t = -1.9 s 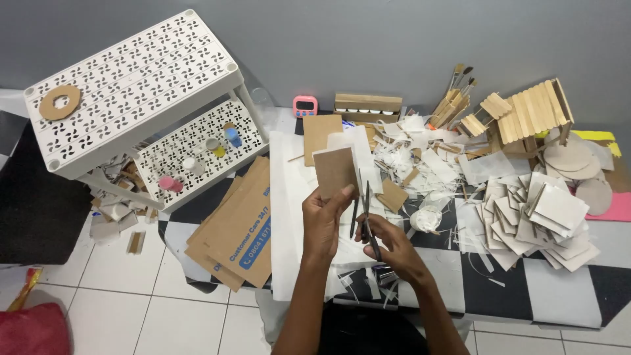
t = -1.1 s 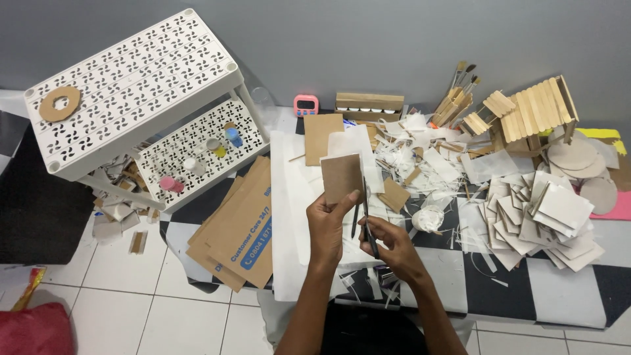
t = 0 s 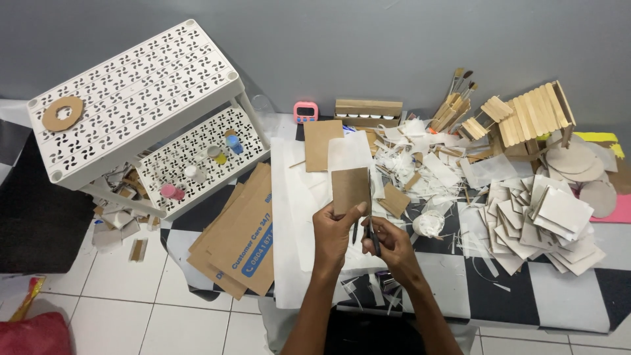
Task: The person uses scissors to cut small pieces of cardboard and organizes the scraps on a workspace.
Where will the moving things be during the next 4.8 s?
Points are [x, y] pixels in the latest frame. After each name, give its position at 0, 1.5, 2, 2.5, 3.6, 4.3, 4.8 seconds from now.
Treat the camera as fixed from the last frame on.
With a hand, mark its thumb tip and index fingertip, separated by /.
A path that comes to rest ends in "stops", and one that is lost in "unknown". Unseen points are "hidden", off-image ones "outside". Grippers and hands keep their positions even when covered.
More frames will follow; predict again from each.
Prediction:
small cardboard square with white backing: [351, 191] [358, 199] [343, 191] [318, 188] [339, 189] stops
left hand: [365, 208]/[359, 205] [377, 217]/[371, 219] [347, 208]/[345, 199] [321, 201]/[321, 191] [346, 202]/[342, 195] [353, 201]/[346, 196] [355, 204]/[349, 200]
right hand: [364, 242]/[361, 225] [365, 236]/[365, 218] [372, 232]/[366, 219] [358, 252]/[350, 229] stops

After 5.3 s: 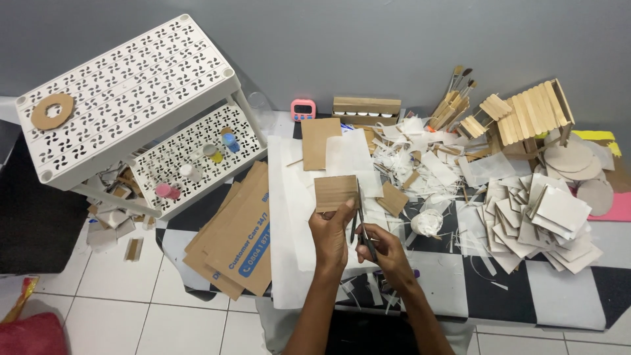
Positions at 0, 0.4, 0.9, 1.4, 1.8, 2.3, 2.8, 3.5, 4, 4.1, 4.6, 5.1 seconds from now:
black-handled scissors: [361, 219] [364, 218] [369, 216] [367, 215] [368, 216] [379, 213] [369, 220] [356, 228] [356, 230] [355, 230] [355, 228] [361, 224]
small cardboard square with white backing: [336, 193] [341, 195] [346, 198] [345, 198] [346, 198] [337, 190] [321, 196] [327, 195] [330, 197] [330, 197] [332, 196] [336, 199]
left hand: [349, 204]/[344, 199] [356, 209]/[343, 202] [363, 214]/[350, 205] [362, 212]/[350, 203] [362, 213]/[348, 203] [344, 208]/[342, 196] [328, 203]/[325, 196] [327, 203]/[326, 198] [333, 205]/[331, 201] [334, 204]/[331, 201] [336, 204]/[333, 201] [341, 206]/[332, 198]
right hand: [357, 251]/[354, 236] [357, 244]/[354, 228] [363, 241]/[359, 226] [361, 241]/[359, 227] [360, 241]/[360, 228] [368, 237]/[368, 225] [367, 246]/[358, 228] [354, 258]/[346, 235] [349, 260]/[344, 237] [349, 260]/[344, 237] [347, 260]/[345, 239] [353, 250]/[351, 231]

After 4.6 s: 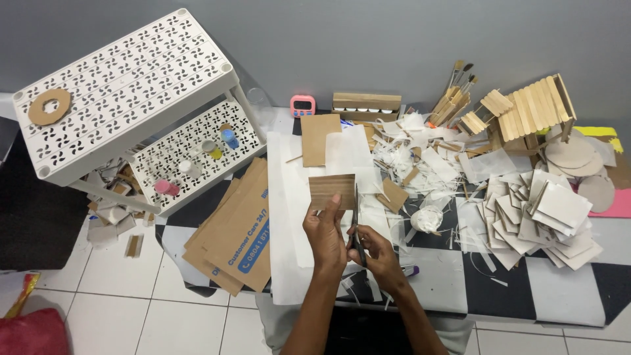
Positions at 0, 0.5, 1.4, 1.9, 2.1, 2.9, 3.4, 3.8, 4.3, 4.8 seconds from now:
black-handled scissors: [356, 224] [363, 220] [369, 214] [377, 215] [374, 214] [373, 207] stops
small cardboard square with white backing: [332, 192] [337, 195] [348, 200] [348, 200] [345, 199] [358, 199] [382, 196] [390, 200] [388, 203] [378, 213]
left hand: [337, 200]/[334, 197] [342, 202]/[332, 194] [353, 208]/[344, 200] [352, 208]/[343, 199] [353, 206]/[343, 194] [361, 208]/[357, 197] [338, 200]/[363, 204] [342, 202]/[352, 187] [316, 204]/[373, 208] [352, 206]/[357, 199]
right hand: [348, 256]/[346, 236] [353, 247]/[351, 228] [357, 240]/[356, 223] [361, 237]/[365, 221] [367, 229]/[378, 212] [374, 211]/[370, 203] [393, 209]/[390, 200] [393, 218]/[395, 214] [392, 221]/[394, 221] [384, 225]/[386, 224]

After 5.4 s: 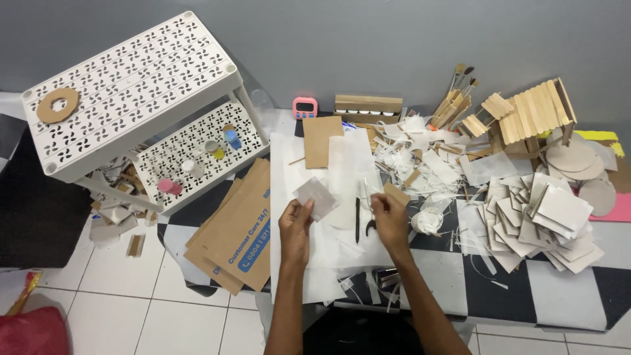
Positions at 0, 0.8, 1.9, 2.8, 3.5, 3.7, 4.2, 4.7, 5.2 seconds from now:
small cardboard square with white backing: [315, 199] [319, 201] [340, 208] [347, 210] [355, 213] stops
translucent white paper sheet: [352, 162] [352, 163] [332, 186] [340, 178] [349, 179] [349, 178] [350, 178] [348, 177] [347, 173]
left hand: [312, 202]/[311, 201] [312, 205]/[312, 206] [327, 207]/[332, 203] [337, 212]/[336, 200] [349, 213]/[348, 198] [349, 213]/[349, 197] [354, 219]/[350, 197] [352, 218]/[333, 197] [357, 219]/[348, 196]
right hand: [372, 200]/[370, 199] [373, 178]/[375, 177] [352, 211]/[346, 217] [364, 217]/[368, 204] [368, 222]/[371, 212] [368, 221]/[370, 212] [370, 223]/[373, 212] [371, 222]/[373, 211] [366, 221]/[369, 209]

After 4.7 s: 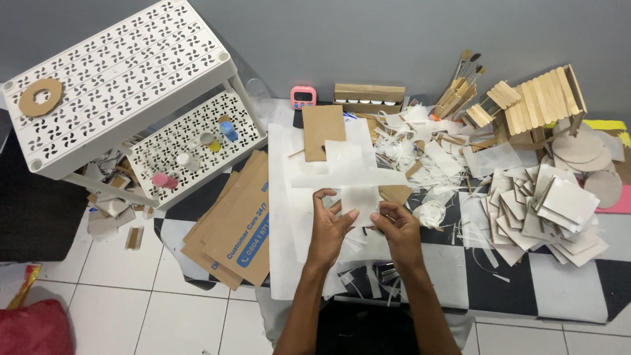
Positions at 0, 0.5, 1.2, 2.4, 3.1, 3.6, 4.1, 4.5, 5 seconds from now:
black-handled scissors: [367, 230] [367, 230] [366, 214] [359, 230] [373, 225] [377, 219] [379, 216] [380, 220] [380, 226]
small cardboard square with white backing: [360, 205] [355, 204] [330, 201] [327, 195] [346, 216] [348, 215] [350, 216] [347, 215] [340, 216]
translucent white paper sheet: [350, 172] [349, 167] [330, 164] [340, 159] [353, 176] [357, 173] [358, 171] [360, 173] [362, 176]
left hand: [354, 213]/[335, 192] [359, 214]/[350, 190] [334, 213]/[325, 187] [332, 208]/[325, 177] [349, 227]/[347, 198] [353, 228]/[351, 196] [353, 229]/[349, 198] [349, 229]/[347, 197] [332, 227]/[345, 199]
right hand: [373, 216]/[376, 205] [368, 215]/[371, 204] [373, 225]/[373, 210] [353, 255]/[350, 234] [364, 252]/[361, 225] [367, 248]/[365, 222] [364, 247]/[362, 223] [373, 251]/[363, 227] [392, 257]/[378, 235]

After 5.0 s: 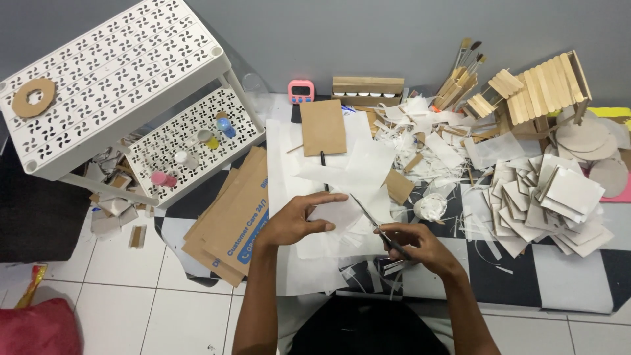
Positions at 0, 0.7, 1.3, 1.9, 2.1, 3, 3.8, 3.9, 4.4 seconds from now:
translucent white paper sheet: [360, 173] [360, 171] [373, 177] [343, 176] [346, 172] [346, 172] [347, 174] [348, 183] [363, 214]
left hand: [330, 226]/[344, 197] [328, 221]/[345, 193] [332, 226]/[351, 200] [331, 230]/[352, 204] [330, 230]/[349, 204] [331, 229]/[345, 204] [332, 233]/[350, 208] [329, 235]/[349, 211] [327, 238]/[346, 215]

